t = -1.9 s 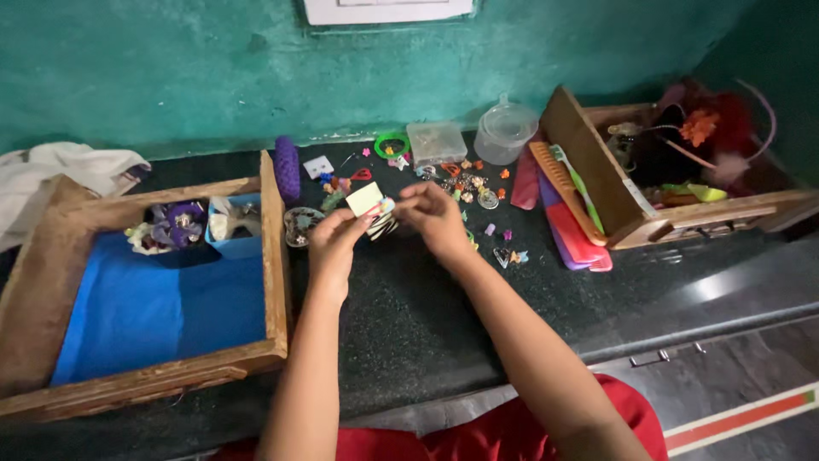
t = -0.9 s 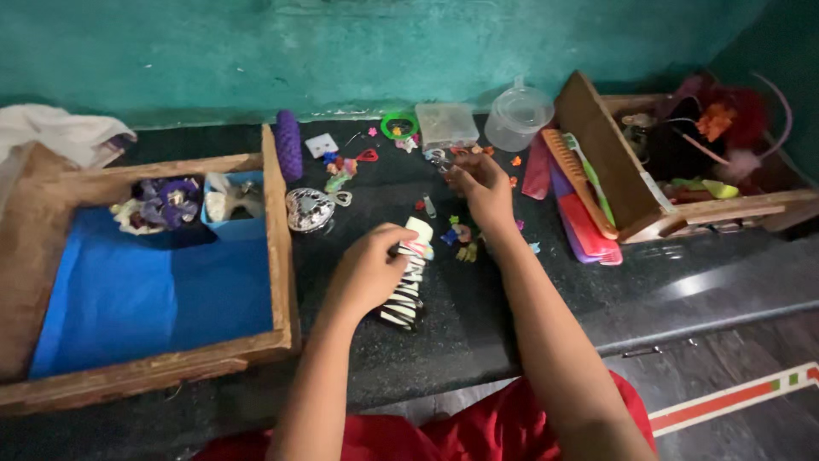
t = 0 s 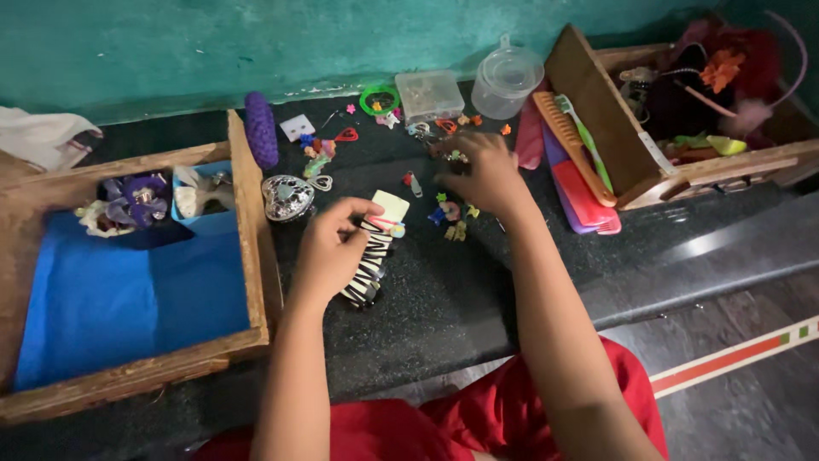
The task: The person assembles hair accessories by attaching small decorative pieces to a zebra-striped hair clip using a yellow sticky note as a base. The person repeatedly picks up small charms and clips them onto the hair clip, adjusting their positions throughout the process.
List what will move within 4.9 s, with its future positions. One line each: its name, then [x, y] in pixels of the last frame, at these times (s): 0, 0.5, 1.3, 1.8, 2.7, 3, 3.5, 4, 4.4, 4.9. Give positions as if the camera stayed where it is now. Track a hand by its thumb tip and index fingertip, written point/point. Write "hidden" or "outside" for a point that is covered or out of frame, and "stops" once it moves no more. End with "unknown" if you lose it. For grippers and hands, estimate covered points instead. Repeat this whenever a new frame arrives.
pale yellow card with black hair clips (zebra-striped): [372, 248] [365, 247] [364, 243] [371, 238] stops
small pink decorated hair clip: hidden hidden hidden hidden [406, 168] [389, 187] [379, 199] [384, 207] [382, 224] [383, 226]
left hand: [365, 232]/[379, 212] [357, 232]/[370, 209] [355, 225]/[368, 202] [365, 230]/[371, 188] [372, 229]/[380, 208] [368, 227]/[361, 194] stops
right hand: [440, 183]/[442, 151] [447, 178]/[448, 168] [439, 192]/[445, 178] [434, 194]/[439, 177] [414, 176]/[401, 154] [391, 195]/[384, 180] [387, 198]/[382, 187] [397, 198]/[396, 180] [392, 204]/[408, 186] [393, 207]/[410, 182]

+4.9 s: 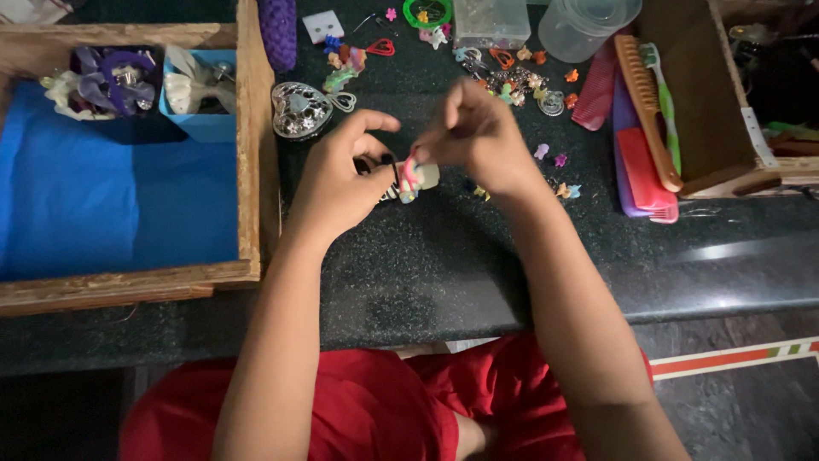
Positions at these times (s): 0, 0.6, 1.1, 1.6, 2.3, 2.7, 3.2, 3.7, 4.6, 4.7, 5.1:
pale yellow card with black hair clips (zebra-striped): [402, 182] [408, 185] [402, 186] [387, 198] [397, 198] [397, 193] [397, 195] [403, 184] [385, 127] [386, 123] [385, 114]
small pink decorated hair clip: [411, 170] [408, 174] [405, 174] [400, 157] [413, 168] [420, 164] [411, 169] [402, 160] [394, 91] [391, 87] [386, 87]
left hand: [400, 170]/[394, 129] [404, 172]/[400, 130] [401, 169]/[397, 129] [395, 166]/[392, 141] [408, 184]/[401, 119] [407, 182]/[404, 122] [403, 179]/[405, 134] [401, 169]/[396, 130] [390, 98]/[382, 97] [385, 92]/[377, 95] [382, 76]/[370, 91]
right hand: [426, 149]/[454, 121] [420, 150]/[458, 129] [414, 157]/[436, 128] [412, 163]/[407, 140] [417, 152]/[429, 133] [427, 143]/[460, 106] [422, 150]/[455, 108] [425, 146]/[426, 114] [511, 112]/[520, 103] [477, 156]/[481, 139] [488, 125]/[486, 117]

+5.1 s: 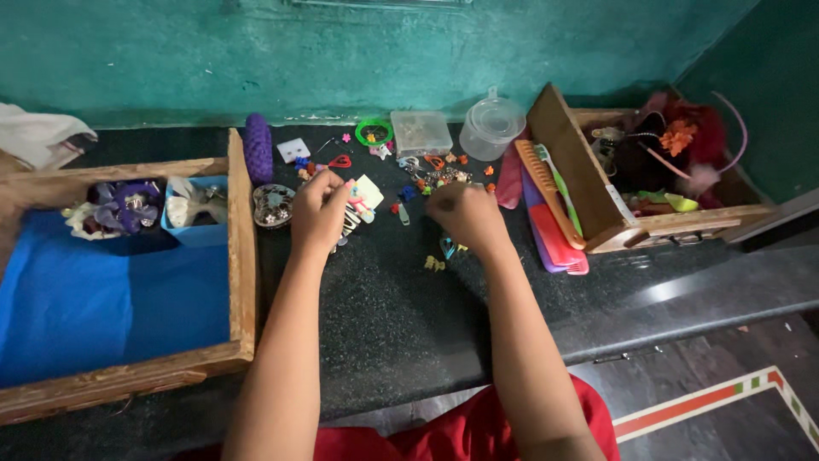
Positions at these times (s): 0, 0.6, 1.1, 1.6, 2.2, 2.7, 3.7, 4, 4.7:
pale yellow card with black hair clips (zebra-striped): [354, 210] [351, 199] [356, 193] [337, 184] [342, 185] [343, 184] [396, 186] [402, 191] [398, 178]
small pink decorated hair clip: [353, 191] [348, 164] [350, 153] [318, 148] [323, 148] [329, 148] [401, 149] [412, 154] [454, 161]
left hand: [349, 183]/[341, 195] [342, 173]/[338, 170] [351, 179]/[335, 155] [327, 172]/[326, 161] [333, 173]/[333, 164] [339, 183]/[339, 165] [377, 209]/[374, 194] [381, 214]/[380, 201] [348, 181]/[329, 155]
right hand: [434, 210]/[431, 204] [367, 230]/[374, 199] [374, 217]/[374, 207] [410, 213]/[420, 175] [437, 209]/[433, 196] [440, 194]/[440, 178] [415, 184]/[420, 180] [417, 179]/[412, 164] [460, 166]/[446, 154]

